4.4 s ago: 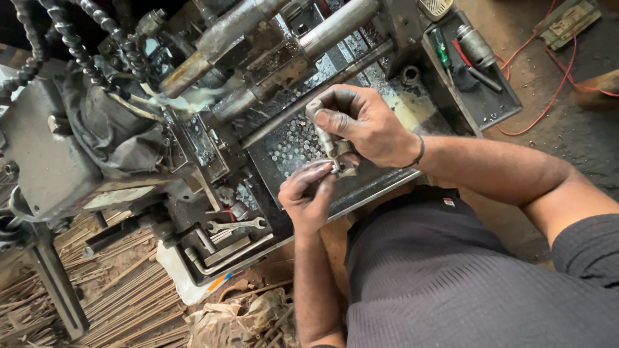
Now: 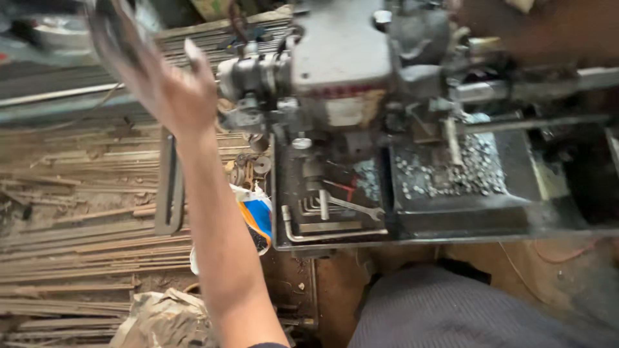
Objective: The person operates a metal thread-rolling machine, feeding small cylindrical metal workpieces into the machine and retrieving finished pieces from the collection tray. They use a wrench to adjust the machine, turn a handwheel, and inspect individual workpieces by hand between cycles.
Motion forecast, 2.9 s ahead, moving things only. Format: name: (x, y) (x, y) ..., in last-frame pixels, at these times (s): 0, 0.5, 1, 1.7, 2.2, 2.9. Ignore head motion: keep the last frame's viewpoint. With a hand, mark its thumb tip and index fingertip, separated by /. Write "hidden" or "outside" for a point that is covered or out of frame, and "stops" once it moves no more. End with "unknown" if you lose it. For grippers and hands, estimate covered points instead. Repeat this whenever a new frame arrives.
open-ended steel wrench: (355, 207) (355, 207) (355, 207) (355, 207) (344, 208) (440, 216)
micrometer gauge: hidden (492, 205) (491, 215) (505, 219) hidden hidden
black machine crank handle: (304, 147) (270, 151) (264, 161) (278, 164) stops
left hand: (187, 55)/(134, 22) (250, 151)/(254, 142) (213, 156)/(219, 145) (287, 212)/(269, 207) (304, 240)/(293, 237) (382, 213)/(379, 205)

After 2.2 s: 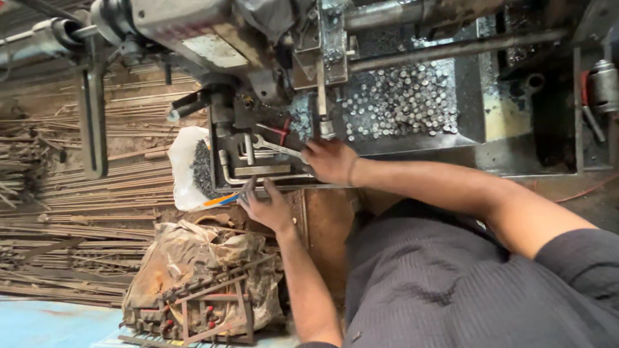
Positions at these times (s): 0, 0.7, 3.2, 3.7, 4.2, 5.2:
open-ended steel wrench: (282, 150) (365, 158) hidden hidden hidden outside
left hand: (265, 180)/(254, 178) (342, 153)/(343, 145) outside outside outside outside
right hand: (309, 165)/(308, 153) (398, 179)/(387, 169) unknown

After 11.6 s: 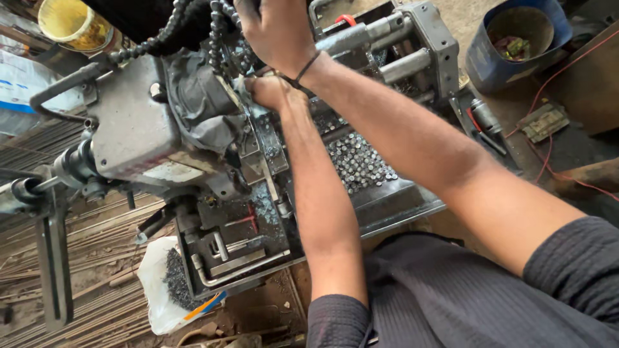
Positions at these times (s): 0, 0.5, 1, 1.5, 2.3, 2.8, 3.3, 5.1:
open-ended steel wrench: hidden hidden hidden hidden (271, 25) (253, 37) (255, 47) (238, 16)
left hand: (244, 69)/(264, 55) (233, 74)/(248, 59) (231, 76)/(250, 69) (236, 63)/(253, 50) (230, 83)/(239, 73) (233, 89)/(240, 81) (238, 85)/(246, 80) (235, 95)/(239, 89)

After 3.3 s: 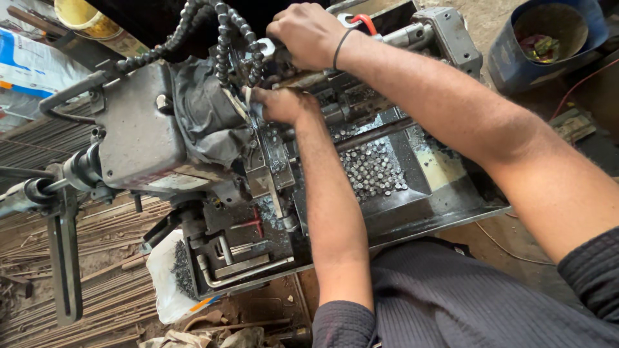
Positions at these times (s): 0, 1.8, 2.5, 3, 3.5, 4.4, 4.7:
open-ended steel wrench: (268, 46) (251, 15) (266, 29) (292, 86) (308, 64) (292, 32) (286, 2)
left hand: (249, 85)/(257, 79) (246, 94)/(250, 87) (245, 90)/(267, 83) (246, 90)/(261, 84) (245, 87)/(258, 80) (242, 82)/(262, 77) (235, 77)/(251, 66)
right hand: (288, 54)/(282, 41) outside/(234, 4) (258, 20)/(263, 11) (293, 103)/(291, 88) (313, 73)/(315, 64) (277, 25)/(282, 23) (263, 4)/(270, 8)

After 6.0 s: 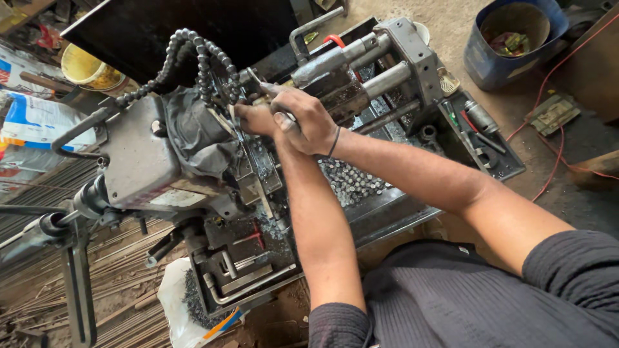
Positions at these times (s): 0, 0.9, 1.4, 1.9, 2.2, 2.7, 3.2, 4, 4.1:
open-ended steel wrench: (268, 94) (268, 84) (261, 77) (258, 75) (257, 35) (342, 105) (378, 193) (358, 124) (264, 94)
micrometer gauge: hidden hidden hidden hidden hidden (292, 136) (305, 230) outside outside
left hand: (226, 111)/(236, 102) (220, 103)/(237, 95) (223, 100)/(239, 90) (214, 106)/(235, 90) (208, 100)/(231, 82) (280, 126)/(295, 117) (314, 222)/(308, 221) outside outside
right hand: (281, 116)/(279, 109) (289, 82)/(285, 103) (273, 64)/(277, 90) (263, 67)/(270, 91) (246, 24)/(253, 53) (322, 114)/(327, 123) (396, 201)/(392, 193) (371, 144)/(357, 125) (260, 112)/(247, 97)

